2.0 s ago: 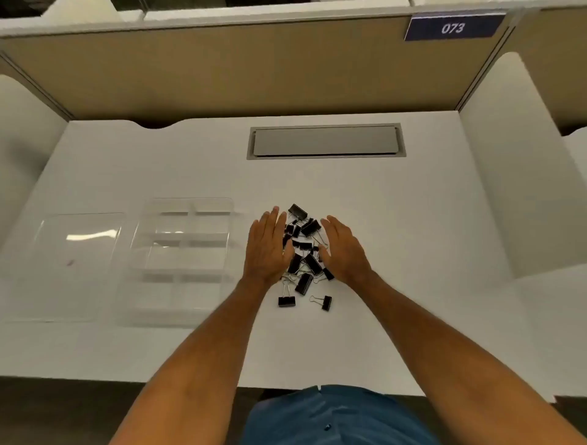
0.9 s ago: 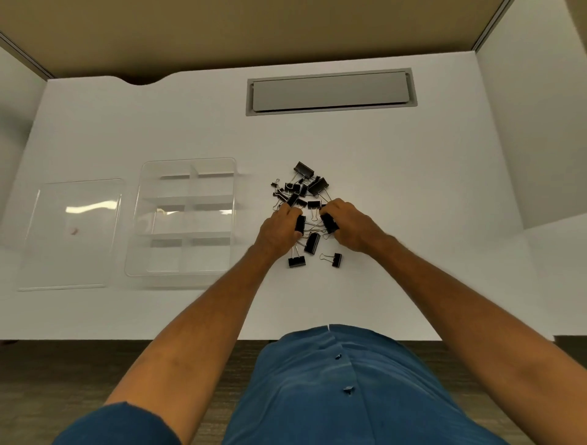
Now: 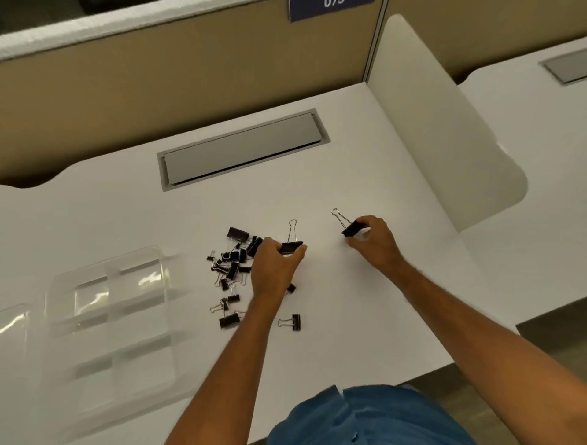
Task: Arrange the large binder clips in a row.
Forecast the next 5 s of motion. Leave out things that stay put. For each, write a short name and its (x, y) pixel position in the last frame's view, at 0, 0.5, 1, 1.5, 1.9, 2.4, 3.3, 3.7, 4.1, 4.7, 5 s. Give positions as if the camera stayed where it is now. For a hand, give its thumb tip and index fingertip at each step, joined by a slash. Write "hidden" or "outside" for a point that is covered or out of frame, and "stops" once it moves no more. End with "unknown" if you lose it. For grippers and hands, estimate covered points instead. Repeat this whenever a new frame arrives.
large black binder clip: (291, 248) (317, 223) stops
large black binder clip: (353, 228) (351, 213) (341, 217) (335, 217) stops
large black binder clip: (255, 246) (255, 246) (255, 246) (255, 246) (255, 246) (245, 251) (225, 261) (207, 270) (208, 271) (205, 275) (229, 266)
large black binder clip: (238, 235) (238, 235) (238, 235) (238, 235) (238, 235) (238, 235) (238, 235) (238, 235) (238, 235) (237, 233) (255, 228)
large black binder clip: (264, 310) (264, 310) (264, 310) (264, 310) (264, 310) (264, 310) (262, 318) (268, 297) (259, 231) hidden hidden
left hand: (306, 245)/(283, 250) (332, 220)/(302, 225) (314, 232)/(314, 220) (311, 228)/(315, 220) (312, 229)/(315, 219) (272, 247)/(271, 233) (240, 263)/(221, 254) (214, 261)/(213, 266) (215, 262)/(212, 267) (211, 261)/(207, 266) (241, 262)/(226, 260)
right hand: (346, 241)/(353, 228) (343, 222)/(358, 209) (347, 221)/(340, 212) (341, 220)/(334, 212) (341, 220)/(334, 210) (346, 238)/(343, 222) (265, 327)/(252, 308) (264, 308)/(258, 289) (256, 240)/(257, 239) (249, 242)/(232, 225) (252, 242)/(258, 222)

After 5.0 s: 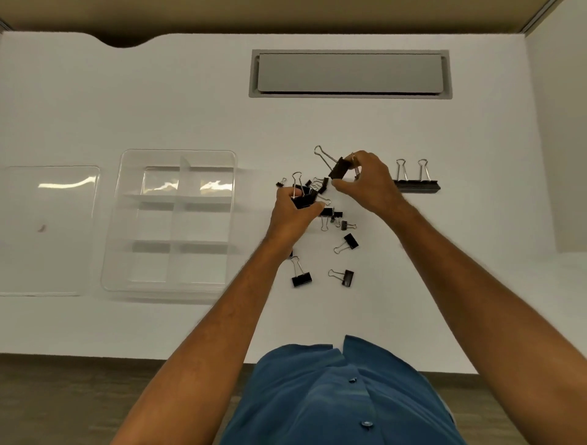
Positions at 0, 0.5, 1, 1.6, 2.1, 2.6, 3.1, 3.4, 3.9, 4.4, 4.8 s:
large black binder clip: (304, 199) (375, 179) (391, 158) (376, 168) (377, 183) (382, 184) stops
large black binder clip: (340, 169) (462, 183) (460, 189) (458, 191) (458, 191) (452, 189) stops
large black binder clip: hidden hidden hidden (498, 184) (485, 191) (473, 191) (471, 191) (470, 190) (469, 190) (476, 192) (476, 192)
left hand: (321, 199)/(302, 192) (361, 188)/(366, 187) (389, 169)/(379, 153) (375, 171)/(376, 163) (375, 191)/(379, 174) (391, 191)/(388, 177) (394, 190)/(393, 175) (395, 190)/(394, 176) (396, 190)/(394, 176) (373, 197)/(372, 182) (313, 210)/(312, 197)
right hand: (334, 182)/(346, 163) (455, 185)/(475, 186) (451, 192)/(476, 191) (497, 175)/(511, 181) (495, 192)/(494, 176) (463, 196)/(466, 180) (464, 197)/(464, 183) (463, 195)/(462, 181) (462, 195)/(461, 183) (449, 202)/(455, 186) (395, 221)/(392, 209)

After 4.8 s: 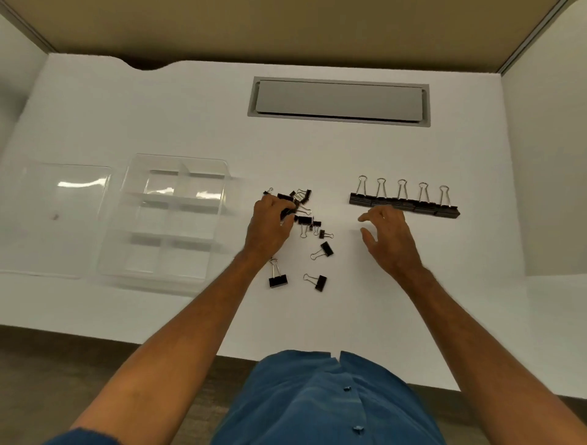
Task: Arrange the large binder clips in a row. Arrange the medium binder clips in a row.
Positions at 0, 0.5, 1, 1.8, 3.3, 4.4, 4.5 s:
medium black binder clip: (281, 213) (281, 213) (279, 216) (320, 245) (404, 241) stops
medium black binder clip: (285, 197) (285, 197) (285, 197) (290, 203) (292, 198) (383, 239) (384, 239)
left hand: (291, 216)/(292, 205) (263, 223)/(263, 210) (268, 206)/(270, 192) (288, 203)/(286, 201) (297, 200)/(296, 192) (377, 243)/(378, 234) (377, 242)/(378, 233)
right hand: (366, 232)/(364, 220) (309, 229)/(305, 210) (283, 227)/(280, 213) (319, 253)/(317, 237) (398, 250)/(404, 240) (404, 247)/(401, 236) (404, 247)/(403, 235)

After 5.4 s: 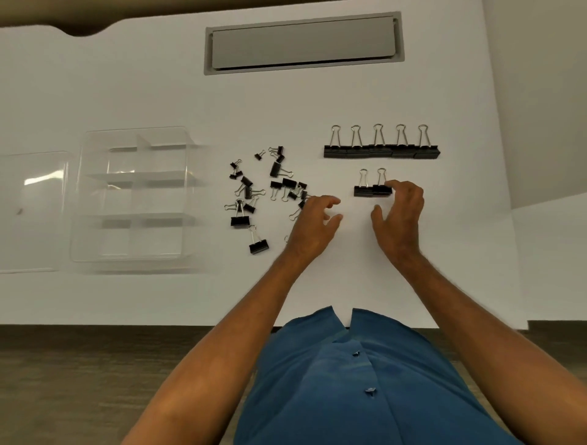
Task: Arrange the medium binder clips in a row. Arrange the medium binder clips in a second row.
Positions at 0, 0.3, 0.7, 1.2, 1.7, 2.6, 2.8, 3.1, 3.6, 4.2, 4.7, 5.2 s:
medium black binder clip: (259, 247) (259, 247) (255, 249) (262, 255) (309, 236) (413, 190) (407, 188) stops
medium black binder clip: (239, 221) (240, 221) (242, 221) (237, 225) (260, 223) (342, 191) (345, 191) stops
left hand: (339, 215)/(338, 200) (255, 223)/(258, 213) (237, 237)/(238, 218) (234, 233)/(232, 223) (260, 229)/(260, 217) (336, 196)/(340, 187) (338, 196)/(343, 185) (345, 197)/(345, 182) (357, 197)/(356, 185) (356, 198)/(355, 181) (292, 189)/(296, 178) (283, 190)/(286, 183)
right hand: (378, 209)/(390, 185) (320, 233)/(317, 212) (268, 260)/(257, 241) (275, 261)/(264, 252) (314, 243)/(310, 231) (418, 197)/(414, 187) (412, 194)/(408, 184) (404, 197)/(407, 182) (397, 193)/(395, 182) (395, 196)/(396, 179) (355, 212)/(348, 205) (315, 224)/(307, 204)

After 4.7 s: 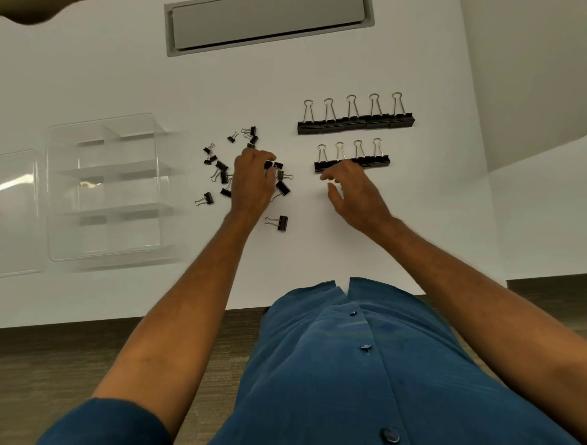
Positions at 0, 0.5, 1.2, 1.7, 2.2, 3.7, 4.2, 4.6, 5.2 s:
medium black binder clip: (283, 188) (282, 188) (294, 197) (300, 200) (303, 204) (365, 200) (363, 200) (363, 200) hidden
medium black binder clip: (265, 166) (265, 168) (235, 211) (236, 226) (247, 234) (344, 200) stops
left hand: (266, 169)/(270, 158) (258, 172)/(261, 164) (235, 217)/(239, 206) (244, 233)/(233, 217) (242, 240)/(231, 234) (347, 205)/(350, 192) (348, 204)/(349, 191) (348, 204)/(349, 192) (284, 225)/(281, 210)
right hand: (330, 187)/(322, 181) (293, 203)/(283, 184) (291, 207)/(291, 199) (292, 209)/(296, 198) (301, 215)/(303, 203) (370, 205)/(368, 195) (365, 204)/(365, 193) (365, 205)/(366, 192) (335, 199)/(329, 188)

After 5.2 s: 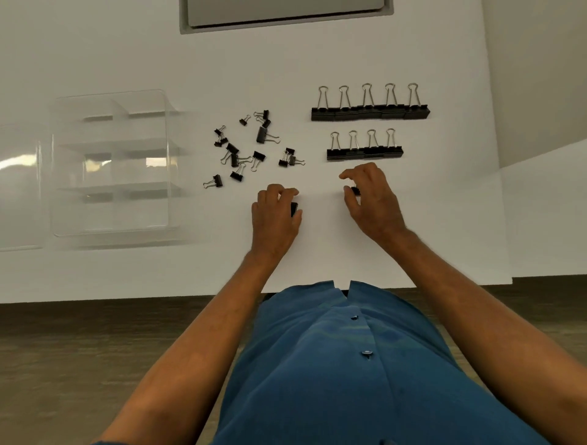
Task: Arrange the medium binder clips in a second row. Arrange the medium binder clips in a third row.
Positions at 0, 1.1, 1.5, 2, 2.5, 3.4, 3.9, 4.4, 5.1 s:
medium black binder clip: (293, 208) (255, 220) (269, 214) (321, 195) (334, 191) (344, 191) (344, 190) (345, 188) (337, 190)
medium black binder clip: (261, 135) (263, 137) (291, 139) (412, 190) (399, 190) (388, 188) (390, 188) (390, 188) (375, 188)
left hand: (294, 211)/(291, 196) (253, 223)/(255, 216) (270, 217)/(272, 210) (324, 200)/(327, 191) (336, 196)/(339, 186) (348, 194)/(347, 183) (353, 194)/(348, 183) (352, 192)/(349, 180) (313, 194)/(313, 182)
right hand: (347, 187)/(342, 175) (263, 145)/(264, 130) (290, 152)/(289, 129) (426, 200)/(407, 184) (409, 201)/(397, 180) (386, 196)/(384, 184) (380, 197)/(383, 184) (379, 196)/(382, 184) (368, 190)/(371, 178)

